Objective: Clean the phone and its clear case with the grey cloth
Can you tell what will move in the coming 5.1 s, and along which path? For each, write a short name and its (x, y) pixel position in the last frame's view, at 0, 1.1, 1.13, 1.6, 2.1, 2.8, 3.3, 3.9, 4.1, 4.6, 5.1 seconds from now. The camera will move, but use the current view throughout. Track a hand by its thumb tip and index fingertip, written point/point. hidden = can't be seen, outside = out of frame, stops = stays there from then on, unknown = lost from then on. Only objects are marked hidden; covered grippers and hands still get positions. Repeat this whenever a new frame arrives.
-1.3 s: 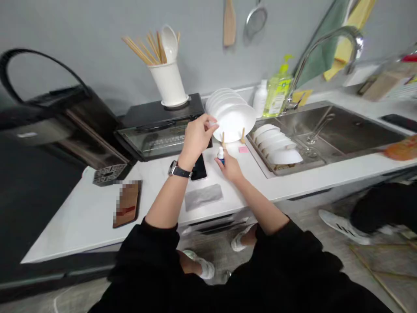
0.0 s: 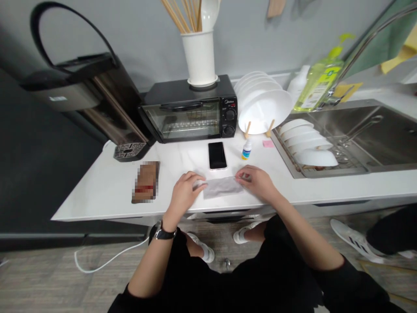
small white spray bottle: (246, 150) (246, 150) (246, 150) (246, 150) (246, 150) (247, 150) (248, 173) (248, 171) (236, 177) hidden hidden
grey cloth: (222, 187) (221, 183) (221, 183) (218, 192) (219, 195) (222, 191) stops
left hand: (204, 186)/(204, 181) (204, 179)/(207, 178) (205, 179)/(207, 178) (200, 194)/(205, 191) (210, 206)/(214, 192) (208, 197)/(211, 180) stops
right hand: (236, 179)/(236, 179) (238, 176)/(237, 176) (238, 177)/(237, 177) (238, 206)/(240, 209) (230, 203)/(223, 189) (241, 152)/(248, 144) (240, 166)/(240, 159) (237, 171)/(237, 153) (228, 179)/(217, 165) (231, 183)/(220, 180) (233, 182)/(221, 178)

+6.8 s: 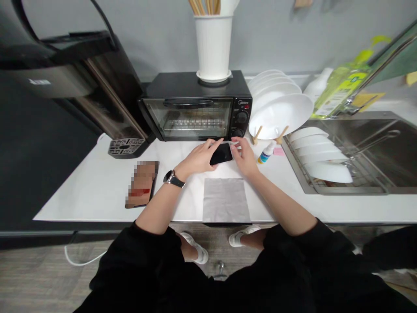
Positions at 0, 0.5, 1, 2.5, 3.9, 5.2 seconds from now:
black smartphone: (221, 154) (228, 156) (228, 158) (220, 147) (193, 129) (222, 158)
clear phone case: (222, 154) (229, 156) (229, 159) (222, 149) (228, 155) (233, 165)
left hand: (216, 164)/(222, 138) (227, 166)/(229, 145) (228, 167)/(232, 146) (224, 159)/(218, 129) (204, 133)/(191, 114) (224, 171)/(227, 150)
right hand: (231, 145)/(230, 143) (238, 141)/(237, 153) (240, 141)/(234, 152) (231, 146)/(223, 147) (244, 138)/(236, 142) (235, 143)/(232, 143)

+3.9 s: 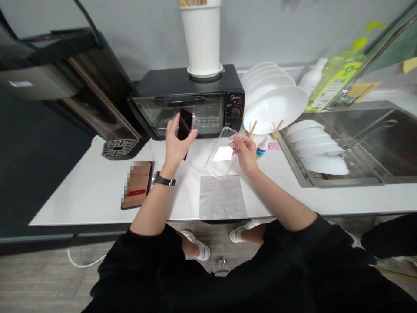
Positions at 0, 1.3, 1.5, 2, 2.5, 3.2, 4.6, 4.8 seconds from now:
grey cloth: (222, 197) (222, 197) (222, 197) (222, 197) (222, 198) (223, 153) (224, 153) (218, 153)
black smartphone: (185, 128) (217, 156) (217, 156) (198, 159) stops
clear phone case: (222, 152) (227, 162) (227, 162) (225, 156) (218, 155) (220, 162) (218, 159) (215, 157)
left hand: (197, 131)/(184, 112) (220, 169)/(223, 147) (221, 169)/(224, 149) (212, 139)/(219, 130) (217, 154)/(221, 133) (214, 140)/(228, 137) (218, 145)/(231, 138) (212, 142)/(225, 133)
right hand: (237, 134)/(230, 139) (228, 140)/(226, 140) (228, 139)/(225, 140) (230, 138)/(227, 136) (229, 195)/(227, 185) (224, 153)/(217, 148) (204, 169)/(218, 144) (195, 176)/(211, 147)

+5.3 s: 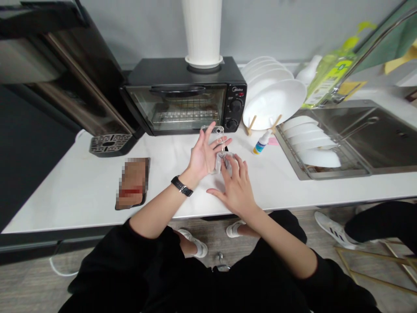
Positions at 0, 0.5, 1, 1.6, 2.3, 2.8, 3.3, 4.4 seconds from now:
grey cloth: (224, 162) (225, 143) (211, 166) (222, 150) (218, 149) (221, 164) (223, 144) (226, 142)
clear phone case: (213, 148) (217, 152) (207, 147) (219, 153) (217, 152) (217, 153) (220, 152) (223, 152)
left hand: (202, 128)/(214, 121) (215, 134)/(227, 129) (195, 128)/(208, 121) (214, 135)/(227, 130) (212, 136)/(226, 132) (210, 133)/(224, 129) (216, 139)/(229, 131) (218, 141)/(231, 135)
right hand: (206, 188)/(220, 161) (206, 161)/(220, 135) (198, 202)/(202, 168) (209, 175)/(222, 149) (201, 178)/(209, 151) (209, 188)/(220, 163) (198, 169)/(212, 143) (202, 171)/(216, 144)

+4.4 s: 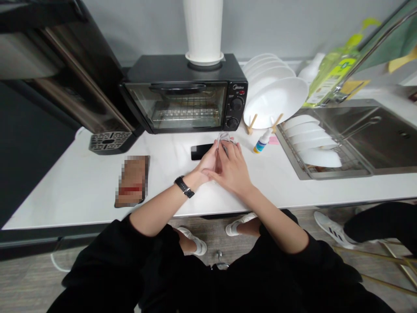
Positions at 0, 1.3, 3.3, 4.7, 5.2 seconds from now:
grey cloth: (225, 141) (220, 144) (224, 153) (226, 150) (221, 151)
left hand: (217, 140)/(231, 134) (212, 136)/(224, 130) unknown
right hand: (201, 170)/(215, 143) (199, 181)/(210, 151) (203, 176)/(222, 153) (210, 163)/(224, 146) (198, 176)/(210, 150)

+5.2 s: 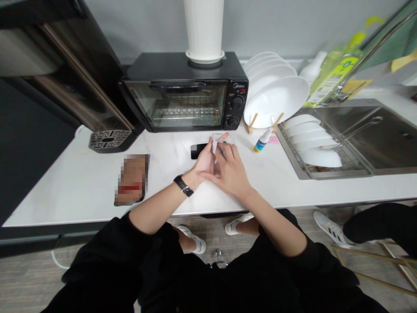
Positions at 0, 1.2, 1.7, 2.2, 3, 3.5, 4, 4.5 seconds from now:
grey cloth: (221, 150) (225, 146) (222, 172) (230, 149) (221, 172) (227, 146) (225, 142) (219, 167)
left hand: (213, 136)/(228, 132) (219, 139)/(233, 139) (210, 136)/(227, 134) (213, 138)/(229, 136) (203, 132)/(219, 127) (215, 137)/(231, 136) unknown
right hand: (197, 175)/(210, 149) (200, 165)/(217, 143) (200, 209)/(211, 178) (206, 170)/(226, 148) (202, 203)/(213, 174) (207, 166)/(224, 144) (205, 165)/(221, 138) (207, 202)/(209, 176)

